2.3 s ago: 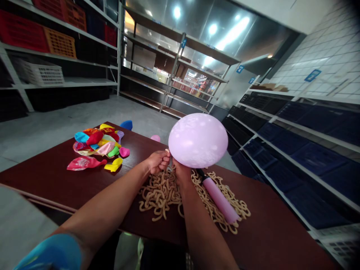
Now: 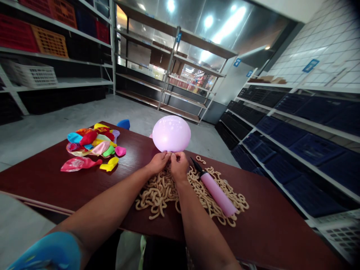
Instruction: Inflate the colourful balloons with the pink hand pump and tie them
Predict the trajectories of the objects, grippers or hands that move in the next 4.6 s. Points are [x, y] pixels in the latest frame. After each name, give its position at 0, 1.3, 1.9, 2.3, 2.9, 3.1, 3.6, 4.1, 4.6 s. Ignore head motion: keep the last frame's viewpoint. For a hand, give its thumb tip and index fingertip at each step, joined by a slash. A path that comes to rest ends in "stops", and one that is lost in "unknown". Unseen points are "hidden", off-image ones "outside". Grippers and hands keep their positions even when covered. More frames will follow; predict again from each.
lilac balloon: [172, 134] [165, 138] [165, 138] [171, 135] [182, 132] [187, 135] hidden hidden hidden
bright pink balloon: [120, 151] [120, 151] [120, 151] [120, 151] [120, 151] [120, 151] [137, 153] [155, 156] [169, 157]
beige S-shaped hook: [171, 154] [174, 158] [175, 158] [173, 154] [168, 138] [172, 142] hidden hidden hidden
left hand: [171, 153]/[172, 157] [176, 160]/[170, 165] [177, 163]/[171, 168] [168, 152]/[166, 158] [164, 140]/[164, 141] [166, 143]/[165, 139] [124, 156]/[123, 156] [158, 147]/[156, 148] [168, 158]/[171, 154]

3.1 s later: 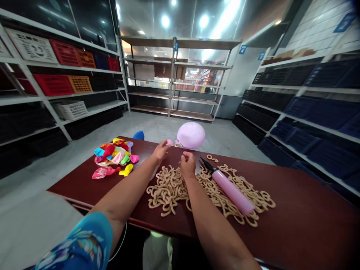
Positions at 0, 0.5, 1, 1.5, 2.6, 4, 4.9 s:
bright pink balloon: [134, 158] [148, 159] [163, 159] [175, 158] [158, 154] [154, 150] [133, 112]
pink hand pump: [229, 189] [229, 189] [229, 189] [229, 189] [223, 182] [177, 165] [183, 159]
left hand: [171, 146]/[171, 143] [137, 162]/[137, 163] [163, 151]/[162, 151] [173, 159]/[177, 156] [159, 149]/[159, 147] [156, 146]/[157, 147] [150, 112]/[153, 126]
right hand: [183, 156]/[184, 152] [182, 156]/[182, 153] [174, 156]/[172, 154] [175, 155]/[177, 156] [223, 190]/[232, 186] [182, 174]/[183, 161] [188, 169]/[191, 161]

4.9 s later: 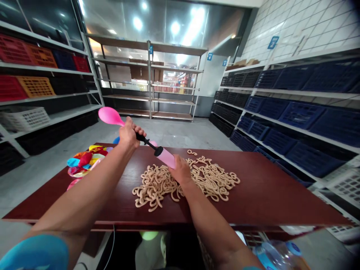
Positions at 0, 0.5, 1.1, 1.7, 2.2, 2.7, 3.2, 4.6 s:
bright pink balloon: [110, 116] [118, 114] [100, 96] [130, 122] [89, 84] [122, 111] [100, 98] [105, 105]
left hand: [128, 115]/[132, 128] [140, 114]/[141, 126] [132, 100]/[132, 112] [154, 121]/[154, 133] [129, 92]/[130, 106] [149, 115]/[150, 127] [136, 103]/[137, 116] [140, 111]/[142, 124]

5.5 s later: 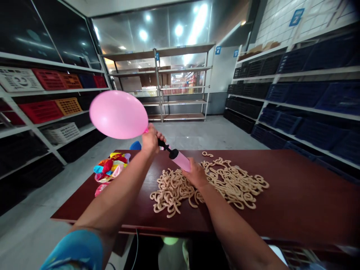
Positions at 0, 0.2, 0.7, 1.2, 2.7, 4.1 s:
bright pink balloon: [119, 115] [79, 95] [129, 131] [89, 105] [113, 115] [103, 119]
left hand: [151, 120]/[154, 132] [133, 104]/[137, 118] [160, 130]/[163, 142] [136, 109]/[138, 122] [149, 122]/[152, 133] [143, 121]/[147, 131]

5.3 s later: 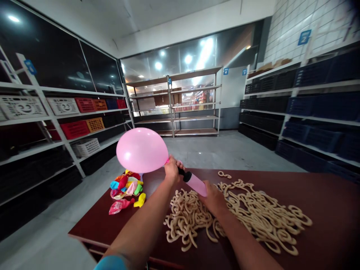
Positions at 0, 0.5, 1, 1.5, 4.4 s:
bright pink balloon: [142, 150] [108, 128] [138, 153] [113, 140] [186, 152]
pink hand pump: [195, 183] [196, 180] [194, 183] [198, 182] [205, 194]
left hand: [171, 153]/[174, 163] [150, 134]/[151, 145] [169, 153]/[171, 163] [157, 142]/[159, 151] [170, 172]/[169, 177]
right hand: [202, 192]/[201, 184] [202, 190]/[201, 182] [201, 192]/[201, 184] [202, 191]/[203, 183] [178, 194]/[178, 187]

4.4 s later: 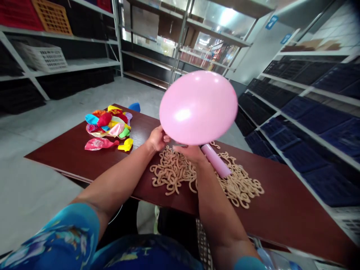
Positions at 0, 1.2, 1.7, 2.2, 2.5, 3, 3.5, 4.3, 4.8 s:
bright pink balloon: [198, 108] [190, 104] [189, 108] [192, 113] [200, 118] [190, 109] [213, 119] [184, 113] [182, 118]
beige S-shaped hook: hidden [184, 137] [186, 136] [187, 138] [183, 133] [175, 135] [177, 137] stops
left hand: [169, 126]/[166, 131] [176, 131]/[177, 136] [178, 133]/[178, 137] [181, 136]/[181, 143] [180, 135]/[180, 141] [176, 131]/[174, 136] [180, 136]/[176, 138] [177, 133]/[177, 141] [178, 136]/[177, 146]
right hand: [174, 150]/[174, 144] [186, 138]/[186, 138] [196, 134]/[195, 134] [199, 132]/[199, 133] [188, 127]/[187, 125] [185, 135]/[182, 138] unknown

